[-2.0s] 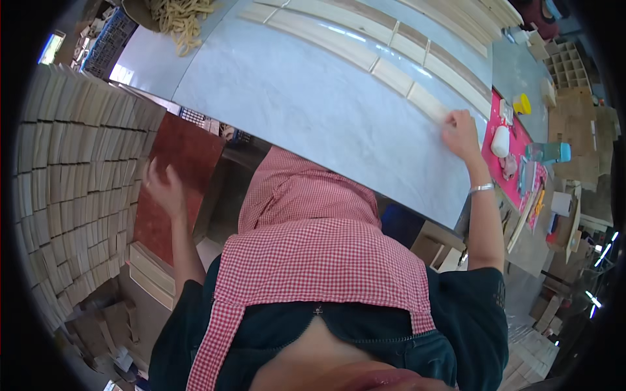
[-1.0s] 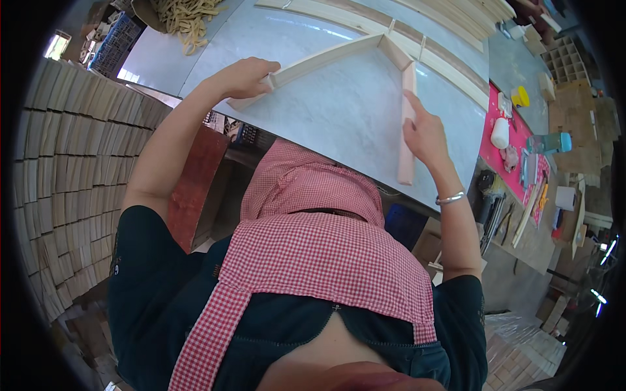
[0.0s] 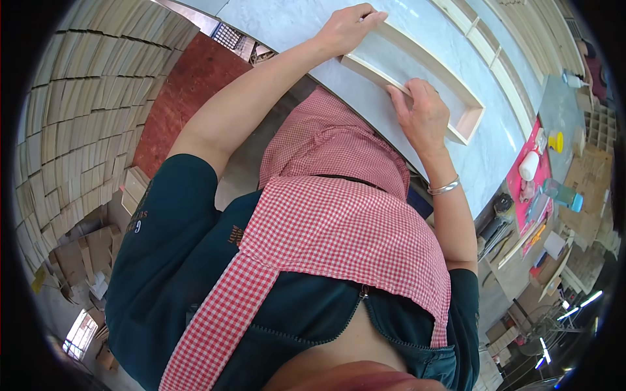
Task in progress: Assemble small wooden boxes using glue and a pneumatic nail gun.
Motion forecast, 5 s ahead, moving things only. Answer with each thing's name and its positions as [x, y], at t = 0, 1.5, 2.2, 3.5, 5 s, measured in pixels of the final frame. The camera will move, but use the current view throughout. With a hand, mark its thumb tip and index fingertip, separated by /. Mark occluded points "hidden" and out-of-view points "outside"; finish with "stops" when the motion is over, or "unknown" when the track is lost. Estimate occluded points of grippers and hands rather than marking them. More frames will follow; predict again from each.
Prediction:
folding wooden box frame: [413, 78] [386, 65] [402, 67] [419, 81] [418, 81]
tan rubber band: hidden outside [398, 16] hidden hidden
left hand: [383, 36]/[377, 11] [354, 78]/[380, 37] [353, 74]/[378, 18] [344, 69]/[374, 19] [349, 41]/[362, 25]
right hand: [394, 90]/[408, 91] outside [409, 17]/[414, 22] [477, 151]/[488, 131] [467, 130]/[471, 111]

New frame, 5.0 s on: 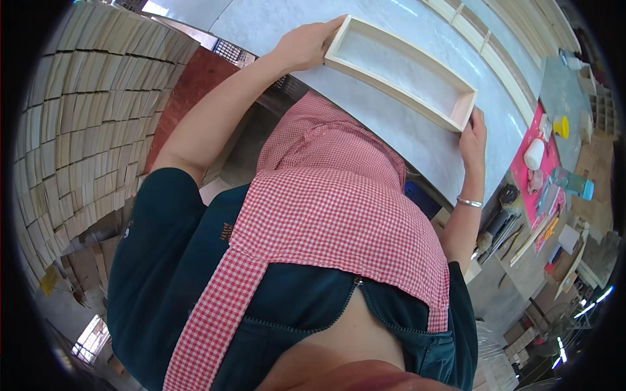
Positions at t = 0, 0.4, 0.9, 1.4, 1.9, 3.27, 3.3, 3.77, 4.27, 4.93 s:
folding wooden box frame: [401, 72] [402, 72] [428, 63] [430, 68] [424, 66] stops
white glue bottle with red nozzle: [534, 152] [534, 152] [534, 152] [534, 152] [534, 152] [495, 102] [485, 96] [424, 63] [428, 46] [458, 57]
left hand: [331, 42]/[342, 25] [328, 39]/[337, 27] [359, 19]/[354, 35] [355, 26]/[355, 35] [348, 28]/[348, 33] [419, 91]/[431, 80] [419, 92]/[432, 81] [406, 118]/[411, 98] stops
right hand: [462, 119]/[465, 99] [463, 120]/[467, 107] [491, 104]/[471, 119] [477, 123]/[466, 123] [465, 121]/[465, 126] [502, 115]/[511, 111] [491, 107]/[502, 102] [420, 73]/[448, 55] [422, 52]/[451, 36] [451, 61]/[479, 52]

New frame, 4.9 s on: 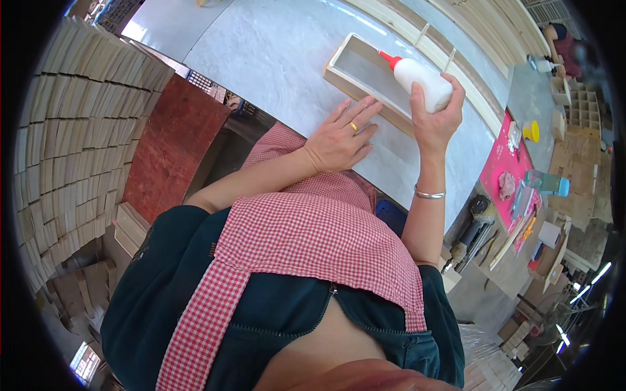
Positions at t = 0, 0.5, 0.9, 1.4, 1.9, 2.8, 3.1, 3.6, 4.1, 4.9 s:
white glue bottle with red nozzle: [421, 82] [429, 87] [444, 102] [475, 139] [478, 160] [381, 98] [404, 117] [449, 170] [467, 188] [506, 164]
right hand: [413, 87]/[442, 75] [426, 92]/[454, 85] [438, 104]/[464, 97] [471, 140]/[494, 139] [476, 162]/[496, 161] [381, 104]/[408, 90] [399, 121]/[429, 109] [446, 172]/[470, 169] [468, 191]/[487, 193] [462, 101]/[471, 84]

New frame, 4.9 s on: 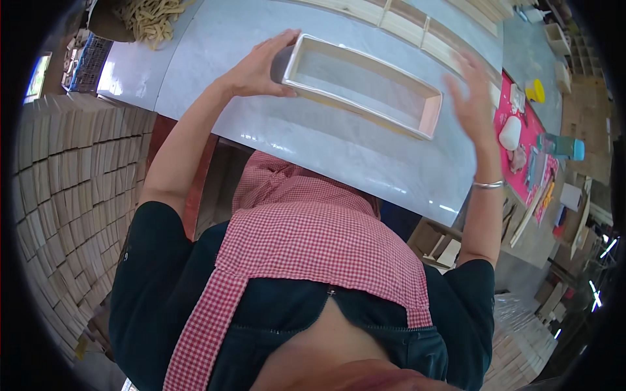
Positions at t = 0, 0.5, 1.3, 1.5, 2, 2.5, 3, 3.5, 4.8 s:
folding wooden box frame: [362, 85] [367, 84] [343, 100] [342, 94] [327, 85] [338, 89] [377, 107] [358, 129] [367, 137]
thin rectangular wooden panel: hidden hidden hidden hidden [461, 258] [463, 266] [522, 168] [368, 107] [385, 117]
left hand: [291, 92]/[297, 36] [300, 96]/[306, 42] [274, 113]/[281, 55] [279, 107]/[288, 53] [271, 106]/[273, 50] [279, 109]/[280, 51] [302, 110]/[307, 64] [304, 112]/[301, 96] [291, 107]/[287, 98]
right hand: [448, 80]/[456, 57] [334, 81]/[341, 49] [510, 150]/[516, 153] [505, 164]/[513, 164] [470, 254]/[461, 261] [464, 250]/[454, 259] [490, 213]/[518, 200] [409, 147]/[420, 105] [436, 174]/[438, 173]

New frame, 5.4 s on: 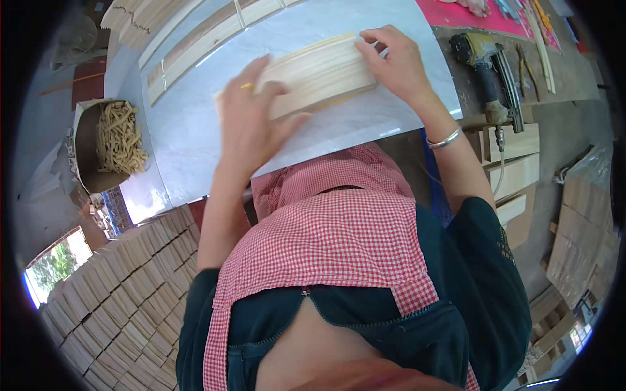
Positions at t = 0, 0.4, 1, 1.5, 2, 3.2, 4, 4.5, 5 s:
folding wooden box frame: [328, 103] [347, 97] [351, 96] hidden hidden hidden hidden hidden hidden
thin rectangular wooden panel: [298, 78] [290, 82] [292, 82] [292, 85] [291, 85] [292, 87] [293, 87] [296, 88] [301, 90]
yellow pneumatic nail gun: [486, 70] [486, 70] [486, 70] [486, 70] [486, 70] [455, 90] [423, 67] [414, 64] [391, 29]
left hand: [296, 113]/[280, 95] [340, 96]/[321, 80] [341, 99]/[322, 82] [357, 92]/[337, 74] [359, 91]/[337, 75] [366, 80]/[350, 55] [365, 82]/[352, 58] [366, 84]/[355, 57] [366, 80]/[349, 51]
right hand: [365, 47]/[365, 43] [352, 46]/[355, 46] [362, 50]/[363, 48] [381, 88]/[379, 86] [381, 88]/[380, 87] [451, 100]/[461, 98] [419, 83]/[435, 90] [410, 80]/[425, 89] [395, 43]/[416, 52]

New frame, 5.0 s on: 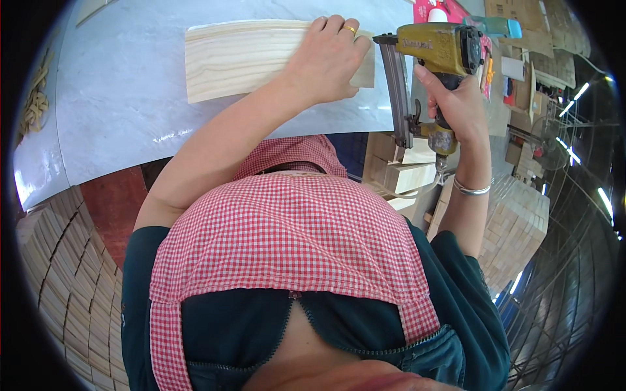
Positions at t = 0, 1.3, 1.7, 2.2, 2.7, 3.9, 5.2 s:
folding wooden box frame: hidden [320, 77] [321, 78] [310, 77] [259, 67] [254, 72] [246, 60]
thin rectangular wooden panel: [278, 57] [326, 42] [327, 44] [321, 45] [316, 39] [284, 26] [298, 45]
yellow pneumatic nail gun: [430, 65] [420, 94] [417, 100] [411, 102] [346, 109] [324, 67] [352, 14]
left hand: [351, 74]/[355, 44] [288, 76]/[276, 33] [285, 82]/[273, 36] [257, 91]/[254, 35] [262, 94]/[267, 31] [270, 85]/[256, 5] [260, 55]/[222, 12]
right hand: [421, 72]/[425, 83] [407, 108]/[413, 110] [401, 112]/[405, 112] [396, 119]/[404, 118] [334, 130]/[351, 128] [318, 99]/[333, 76] [349, 35]/[364, 34]

